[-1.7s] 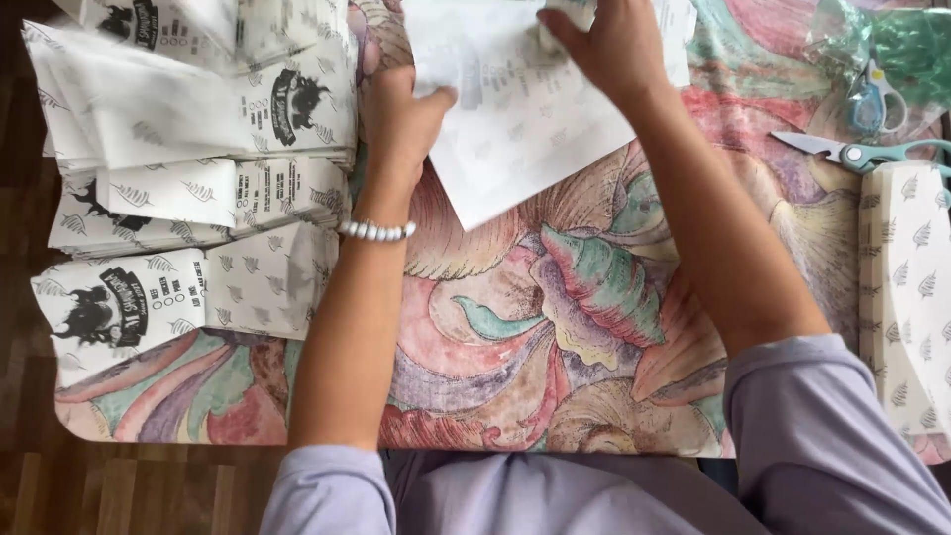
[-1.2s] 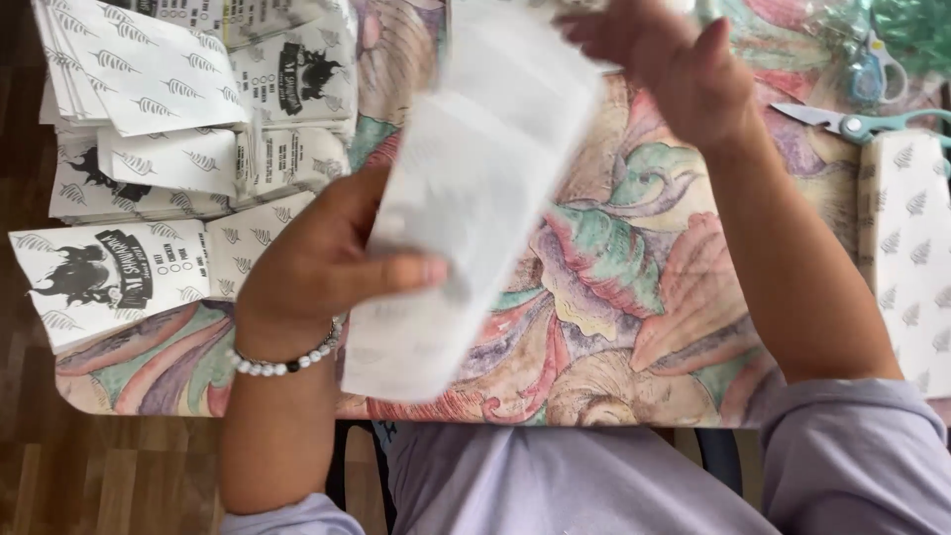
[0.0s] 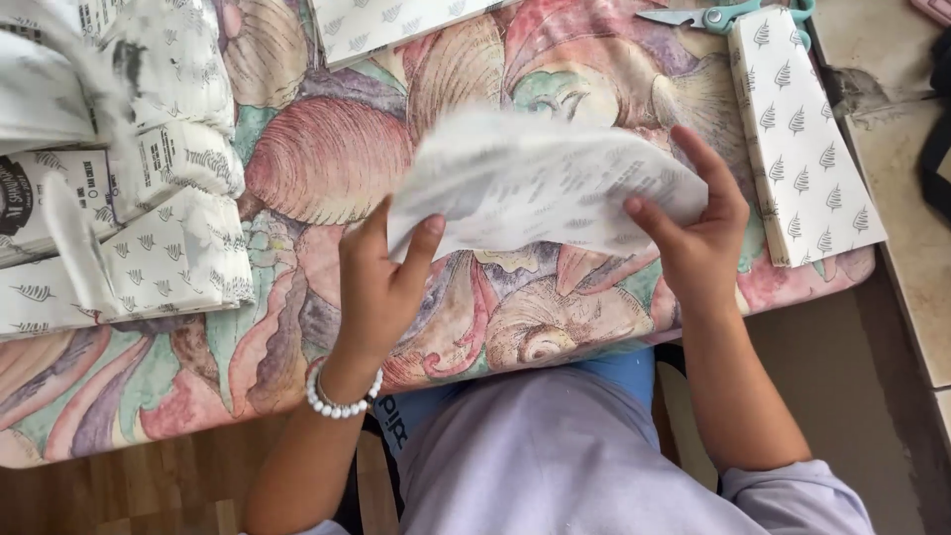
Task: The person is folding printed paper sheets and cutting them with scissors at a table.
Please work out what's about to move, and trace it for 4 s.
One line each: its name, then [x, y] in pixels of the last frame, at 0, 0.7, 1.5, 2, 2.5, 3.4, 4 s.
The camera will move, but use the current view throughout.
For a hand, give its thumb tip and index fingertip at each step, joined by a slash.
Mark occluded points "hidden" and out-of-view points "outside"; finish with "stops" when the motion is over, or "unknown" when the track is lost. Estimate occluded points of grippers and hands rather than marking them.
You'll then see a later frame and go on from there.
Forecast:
white printed paper sheets: [542, 186] [548, 228] [539, 200] [546, 224] [541, 202] [557, 232] [519, 260]
left hand: [441, 220]/[434, 197] [429, 240]/[433, 217] [412, 231]/[396, 213] [444, 233]/[419, 218] [457, 230]/[406, 222] [441, 245]/[432, 236] [436, 253]/[417, 250]
right hand: [610, 204]/[676, 128] [644, 210]/[727, 156] [648, 206]/[744, 153] [637, 213]/[725, 166] [622, 218]/[711, 170] [621, 236]/[685, 182] [595, 180]/[600, 162]

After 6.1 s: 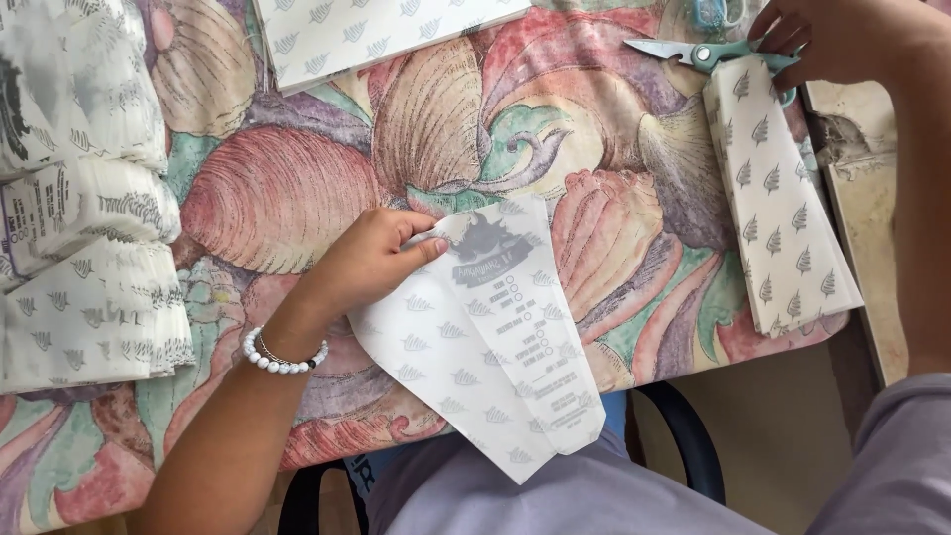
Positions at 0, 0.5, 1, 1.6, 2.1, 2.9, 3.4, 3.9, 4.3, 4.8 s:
large teal-handled scissors: [701, 55] hidden hidden [552, 180] [558, 182] [555, 182] [554, 180] [551, 181] stops
left hand: [447, 244]/[452, 236] [437, 248]/[448, 244] [439, 243]/[444, 240] [455, 245]/[454, 243] [455, 248]/[451, 244] [454, 245]/[452, 244] [455, 244]/[447, 252] [454, 241]/[433, 258] [454, 245]/[420, 263] [455, 245]/[418, 261]

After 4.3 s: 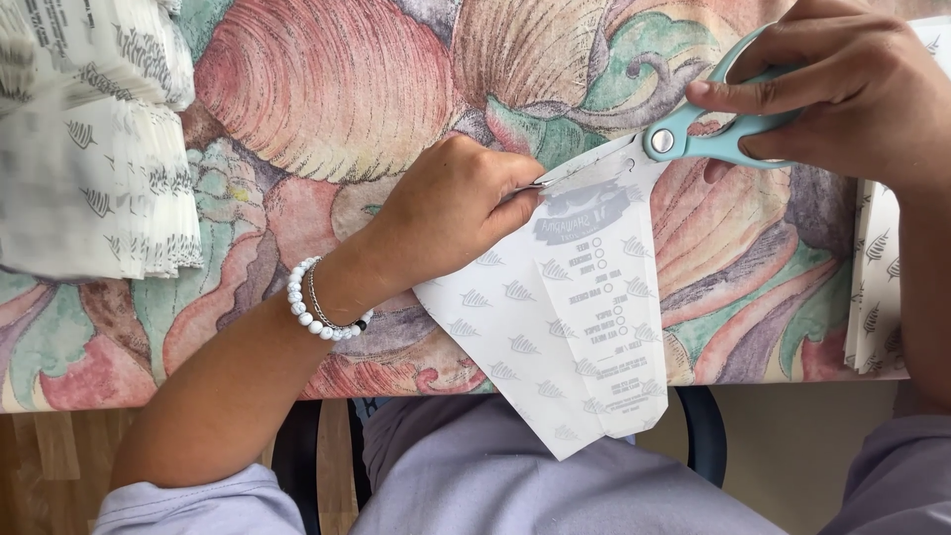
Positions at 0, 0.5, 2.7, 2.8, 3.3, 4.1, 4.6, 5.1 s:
white printed paper sheets: [562, 300] [560, 304] [553, 228] [522, 219] [546, 201] [550, 297] [536, 285] [566, 223]
large teal-handled scissors: [663, 140] [665, 142] [911, 64] stops
left hand: [536, 194]/[492, 209] [539, 196]/[493, 207] [435, 145]/[396, 204] [396, 124]/[346, 200] [370, 191]/[347, 248] [372, 309]/[371, 298] [366, 291]/[339, 281] [395, 285]/[380, 248]
right hand: [726, 143]/[699, 98] [722, 140]/[698, 99] [922, 246]/outside [848, 298]/[860, 51] [685, 239]/[782, 168] [700, 261]/[845, 222] [703, 260]/[871, 227] [722, 224]/[865, 186]

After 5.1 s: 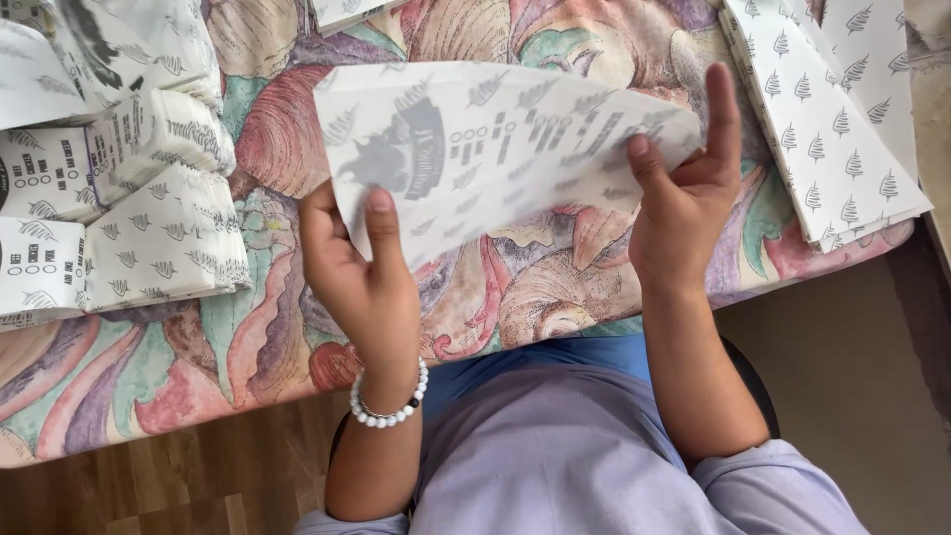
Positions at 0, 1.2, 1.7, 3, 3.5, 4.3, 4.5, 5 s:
white printed paper sheets: [498, 149] [538, 195] [523, 183] [526, 228] [502, 213] [505, 201] [507, 199] [511, 207]
left hand: [375, 196]/[365, 187] [390, 227]/[393, 214] [396, 213]/[398, 219] [396, 192]/[356, 140] [405, 140]/[411, 142] [408, 127]/[409, 111] [431, 117]/[430, 92] [424, 126]/[428, 119]
right hand: [632, 136]/[719, 72] [648, 168]/[733, 108] [619, 164]/[673, 95] [526, 131]/[524, 128] [510, 124]/[505, 125] [503, 112]/[500, 114] [495, 109]/[494, 110] [494, 118]/[485, 118]

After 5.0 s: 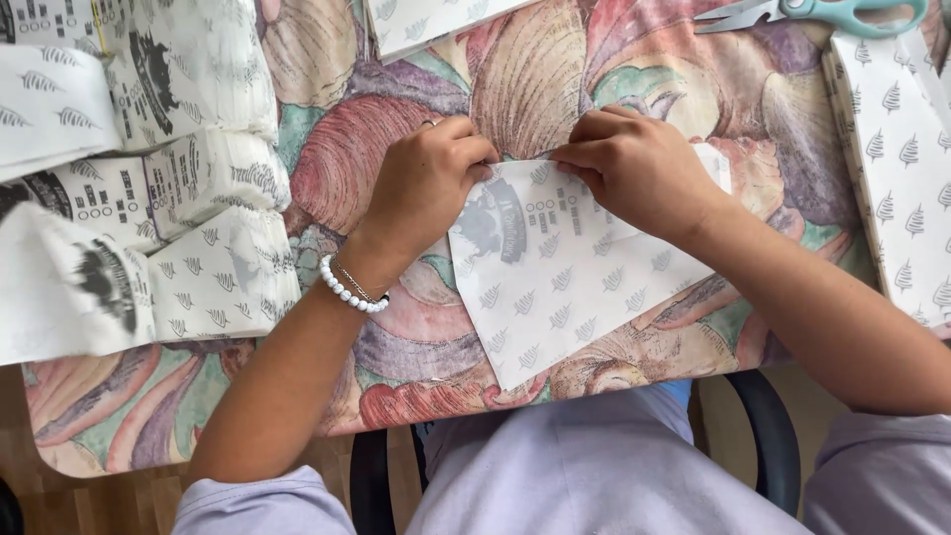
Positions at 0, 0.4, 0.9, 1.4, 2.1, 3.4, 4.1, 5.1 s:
white printed paper sheets: [572, 256] [573, 256] [572, 258] [576, 263] [592, 267] [585, 261] stops
left hand: [487, 165]/[493, 158] [481, 161]/[498, 152] [485, 164]/[488, 162] [480, 182]/[496, 171] [485, 211]/[518, 173] [502, 225]/[540, 171] [494, 213]/[525, 172] [599, 200]/[598, 135]
right hand: [563, 160]/[552, 158] [564, 159]/[549, 157] [566, 160]/[550, 158] [587, 170]/[524, 168] [576, 175]/[544, 181] [692, 173]/[643, 159] [642, 186]/[631, 182] [722, 163]/[699, 149]

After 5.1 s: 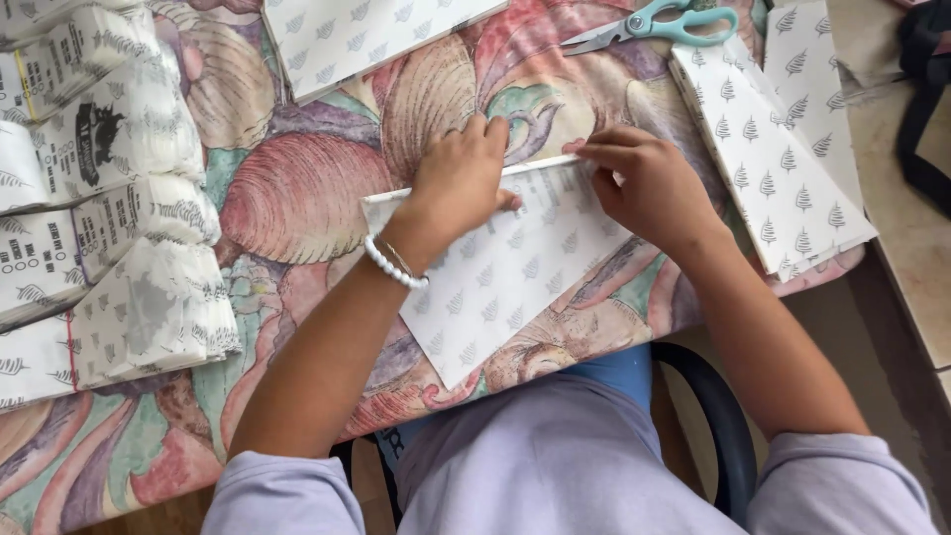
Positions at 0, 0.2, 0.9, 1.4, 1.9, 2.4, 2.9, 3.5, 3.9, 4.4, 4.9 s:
white printed paper sheets: [502, 260] [501, 260] [449, 105] [530, 228] [522, 231] [539, 250] stops
left hand: [513, 206]/[499, 149] [511, 202]/[498, 175] [385, 201]/[379, 177] [409, 236]/[406, 211] [396, 245]/[405, 233] [429, 320]/[437, 312] [432, 320]/[436, 314] [426, 321]/[430, 317] [418, 323]/[431, 314] [419, 326]/[429, 323] [428, 325]/[447, 305]
right hand: [599, 156]/[578, 147] [632, 157]/[654, 107] [532, 122]/[534, 118] [490, 175]/[485, 165] [476, 333]/[466, 314] [489, 344]/[480, 333] [506, 294]/[499, 296] [530, 290]/[527, 290] [548, 284]/[542, 283] [554, 285]/[554, 285] [518, 290]/[511, 287]

